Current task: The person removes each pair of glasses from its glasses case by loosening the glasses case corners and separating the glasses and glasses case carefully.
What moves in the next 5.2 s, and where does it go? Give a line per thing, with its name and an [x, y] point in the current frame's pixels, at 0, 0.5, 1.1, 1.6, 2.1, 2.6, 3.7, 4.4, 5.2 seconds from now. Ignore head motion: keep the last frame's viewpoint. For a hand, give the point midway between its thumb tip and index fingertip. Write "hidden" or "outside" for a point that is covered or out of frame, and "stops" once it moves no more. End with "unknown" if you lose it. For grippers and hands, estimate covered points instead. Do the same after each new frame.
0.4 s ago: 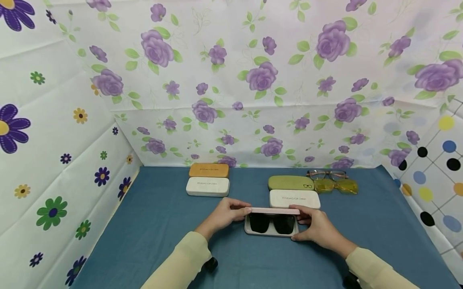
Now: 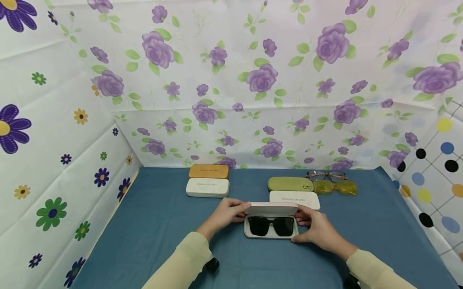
left hand: [247, 204] [246, 210] [245, 222] stops
right hand: [288, 219] [288, 219] [289, 221] [287, 218] [271, 221] [265, 221] [266, 223] [266, 220] [273, 215]

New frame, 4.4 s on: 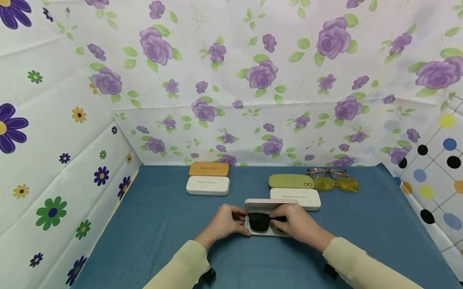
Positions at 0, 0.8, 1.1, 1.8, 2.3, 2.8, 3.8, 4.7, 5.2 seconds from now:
black square sunglasses: [270, 221] [276, 217] [287, 202] [321, 189] [345, 192] [340, 198] stops
right hand: [266, 218] [273, 213] [285, 198] [317, 185] [339, 190] [333, 193] [331, 193] [330, 189] [321, 189]

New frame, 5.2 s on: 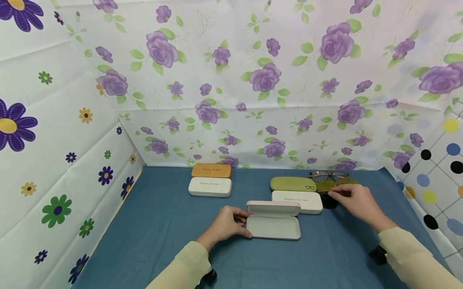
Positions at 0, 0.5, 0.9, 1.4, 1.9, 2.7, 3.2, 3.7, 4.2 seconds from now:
left hand: [248, 223] [248, 223] [247, 213] [242, 198] [245, 199] [246, 202] [246, 204] [247, 206] [247, 208]
right hand: [323, 192] [308, 202] [302, 206] [296, 200] [292, 203] [291, 205] [291, 205] [292, 207] [292, 210]

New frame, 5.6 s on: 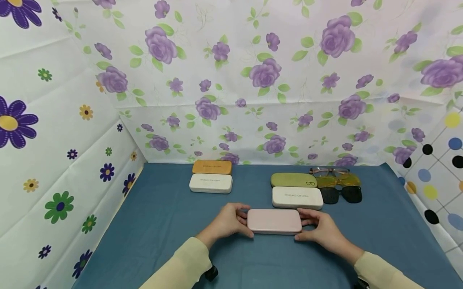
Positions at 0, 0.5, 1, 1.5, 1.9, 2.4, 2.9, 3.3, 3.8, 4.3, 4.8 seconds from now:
pink glasses case: [274, 222] [273, 222] [268, 202] [263, 180] [256, 175] [253, 175] [248, 174] [247, 176] stops
left hand: [249, 218] [250, 219] [244, 199] [242, 178] [236, 175] [233, 174] [228, 173] [226, 176] [226, 179] stops
right hand: [292, 220] [290, 221] [285, 202] [279, 179] [270, 174] [268, 174] [261, 175] [259, 180] [264, 183] [263, 180] [263, 178]

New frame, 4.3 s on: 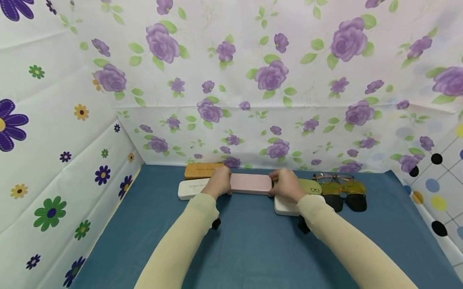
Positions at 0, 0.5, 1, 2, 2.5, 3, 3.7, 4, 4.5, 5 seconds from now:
white glasses case: [195, 189] [195, 189] [195, 189] [201, 189] [201, 190] [198, 195] [207, 199] [234, 208] [265, 226] [268, 229]
left hand: [228, 187] [227, 186] [229, 175] [182, 185] [182, 189] [181, 195] [190, 197] [215, 206] [243, 223] [247, 227]
right hand: [265, 185] [265, 183] [261, 180] [212, 188] [216, 189] [212, 198] [223, 198] [250, 206] [280, 224] [284, 229]

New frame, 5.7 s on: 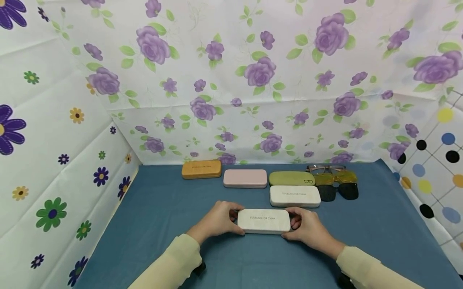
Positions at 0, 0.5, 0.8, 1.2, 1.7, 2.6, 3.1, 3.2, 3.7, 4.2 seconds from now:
left hand: [243, 218] [243, 218] [243, 215] [242, 212] [241, 210] [241, 204] [241, 208] [242, 212] [240, 220] [239, 221]

